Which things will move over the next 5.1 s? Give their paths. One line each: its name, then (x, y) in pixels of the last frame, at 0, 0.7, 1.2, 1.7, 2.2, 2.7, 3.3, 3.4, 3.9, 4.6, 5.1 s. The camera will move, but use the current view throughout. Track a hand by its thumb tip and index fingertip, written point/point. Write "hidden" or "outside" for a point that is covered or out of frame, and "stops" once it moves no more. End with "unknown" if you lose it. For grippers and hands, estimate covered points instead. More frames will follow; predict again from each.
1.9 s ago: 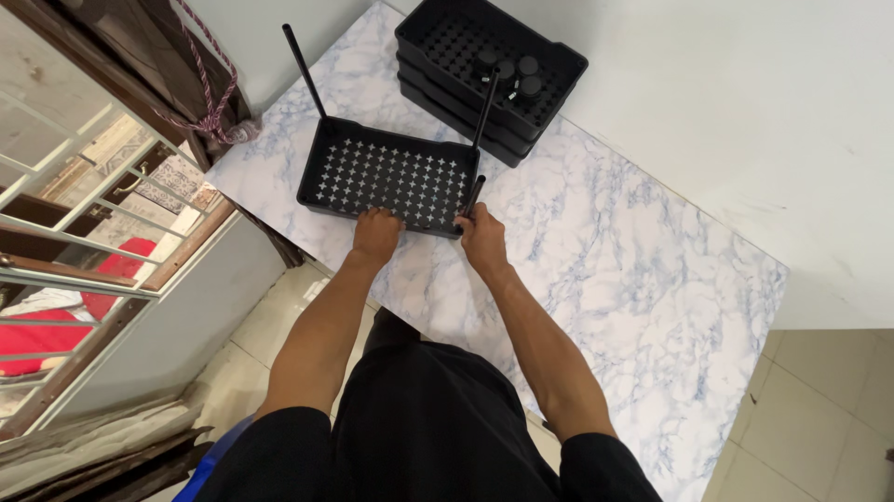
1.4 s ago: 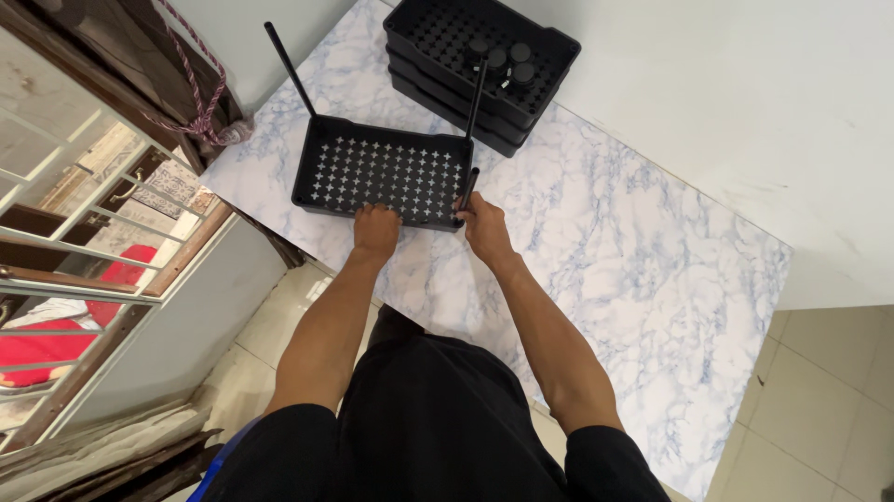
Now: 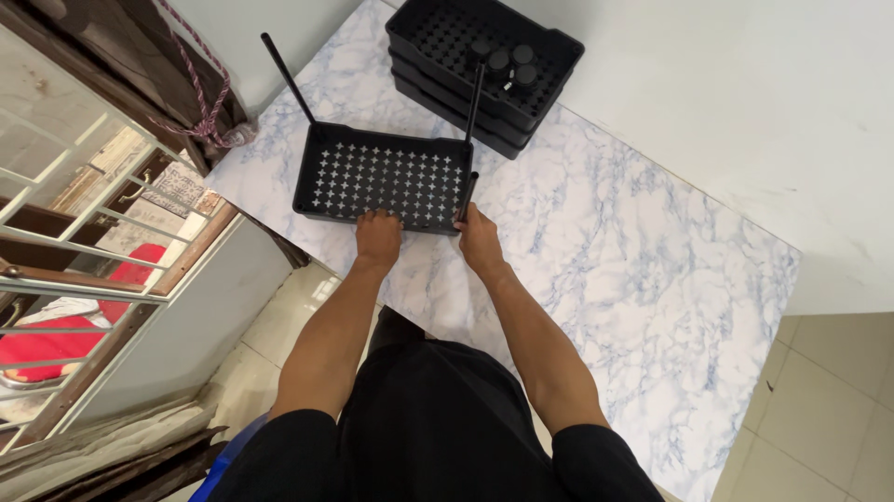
left hand: (398, 225)/(393, 226) (436, 211)/(432, 188) (485, 192)/(473, 177) (481, 190)/(477, 177) (475, 190)/(473, 179) (481, 199)/(471, 182) (475, 195)/(472, 188) (480, 205)/(469, 190) (472, 196)/(470, 191) stops
right hand: (463, 225)/(462, 214) (451, 242)/(456, 213) (463, 217)/(456, 205) (463, 235)/(457, 219) stops

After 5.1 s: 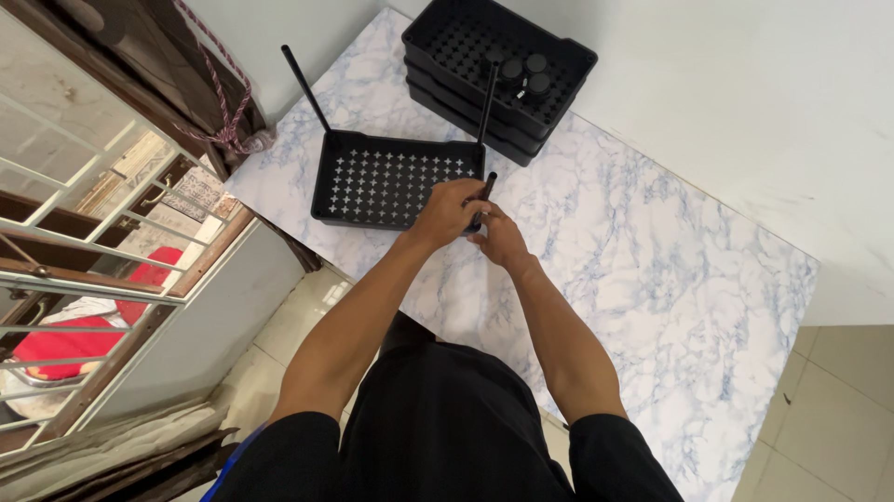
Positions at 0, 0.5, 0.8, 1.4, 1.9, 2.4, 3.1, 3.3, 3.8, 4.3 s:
black perforated plastic tray: (397, 181) (399, 181) (396, 180) (400, 180) (423, 195) (461, 208) stops
black rod: (483, 198) (485, 195) (484, 195) (487, 195) (515, 209) (558, 242) stops
left hand: (486, 205)/(483, 193) (411, 236)/(414, 227) (404, 230)/(413, 229) (414, 230)/(415, 222) (349, 216)/(324, 201) (380, 221)/(372, 203) (356, 145)/(361, 140) (353, 99)/(361, 94) (403, 44)/(411, 40) (438, 55)/(439, 60)
right hand: (472, 239)/(474, 221) (480, 212)/(474, 190) (477, 210)/(480, 206) (477, 208)/(482, 204) (502, 219)/(504, 216) (535, 253)/(542, 253) (466, 197)/(466, 201) (477, 148)/(479, 152) (475, 82)/(479, 81) (467, 86)/(476, 94)

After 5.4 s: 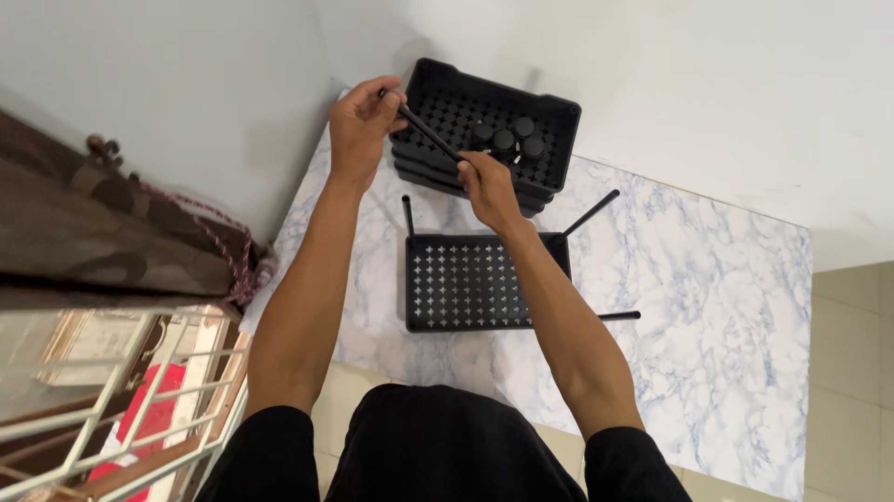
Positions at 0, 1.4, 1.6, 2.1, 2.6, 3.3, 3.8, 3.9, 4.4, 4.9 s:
black perforated plastic tray: (486, 282) (486, 282) (486, 282) (486, 282) (486, 282) (499, 278) stops
black rod: (426, 131) (390, 311) (386, 312) (411, 305) (409, 300) (404, 335) (420, 324) (421, 322) (426, 332) (429, 342)
left hand: (396, 93)/(400, 82) (415, 332)/(404, 323) (406, 328)/(395, 323) (378, 314)/(290, 320) (419, 330)/(408, 334) (419, 344)/(415, 335) (426, 339)/(424, 330) (425, 339)/(425, 329) (446, 332)/(430, 321) (452, 343)/(436, 321)
right hand: (463, 164)/(459, 154) (451, 324)/(439, 318) (450, 312)/(439, 312) (477, 274)/(469, 273) (449, 272)/(437, 271) (432, 338)/(423, 320) stops

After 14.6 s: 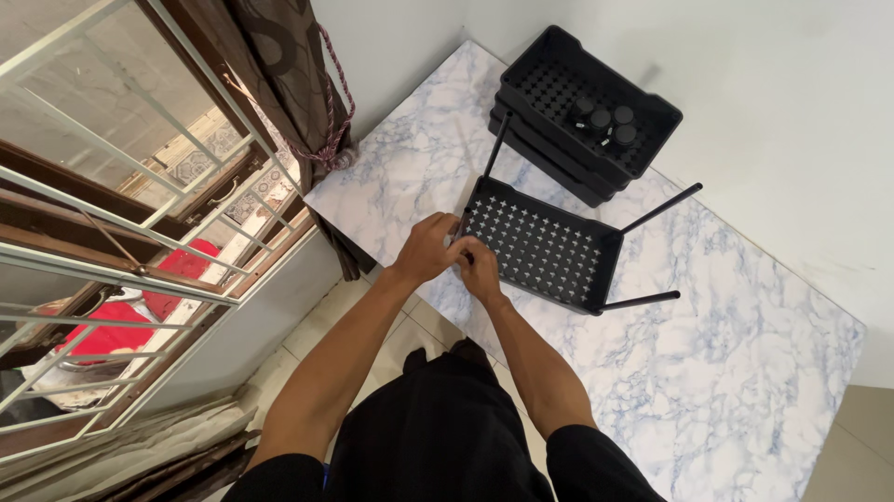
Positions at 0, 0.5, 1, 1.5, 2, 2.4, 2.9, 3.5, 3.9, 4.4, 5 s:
black perforated plastic tray: (541, 245) (542, 247) (540, 246) (540, 250) (538, 247) (542, 249) (542, 246) (540, 249) (535, 247) (538, 249) (546, 275)
black rod: (457, 233) (462, 232) (460, 229) (461, 231) (458, 227) (462, 229) (461, 228) (461, 226) (459, 227) (457, 232) (460, 277)
left hand: (470, 241)/(459, 228) (464, 241)/(462, 231) (468, 235)/(461, 224) (466, 237)/(460, 231) (474, 231)/(464, 225) (470, 233)/(464, 230) (471, 229)/(463, 219) (466, 238)/(460, 225) (466, 230)/(462, 226) (462, 258)/(460, 244) (468, 300)/(467, 290)
right hand: (456, 256)/(457, 248) (458, 257)/(460, 253) (460, 256)/(455, 248) (456, 256)/(458, 250) (458, 253)/(457, 246) (455, 254)/(457, 248) (461, 254)/(458, 245) (454, 255)/(459, 252) (461, 273)/(466, 259) (536, 305)/(536, 296) (572, 344)/(575, 321)

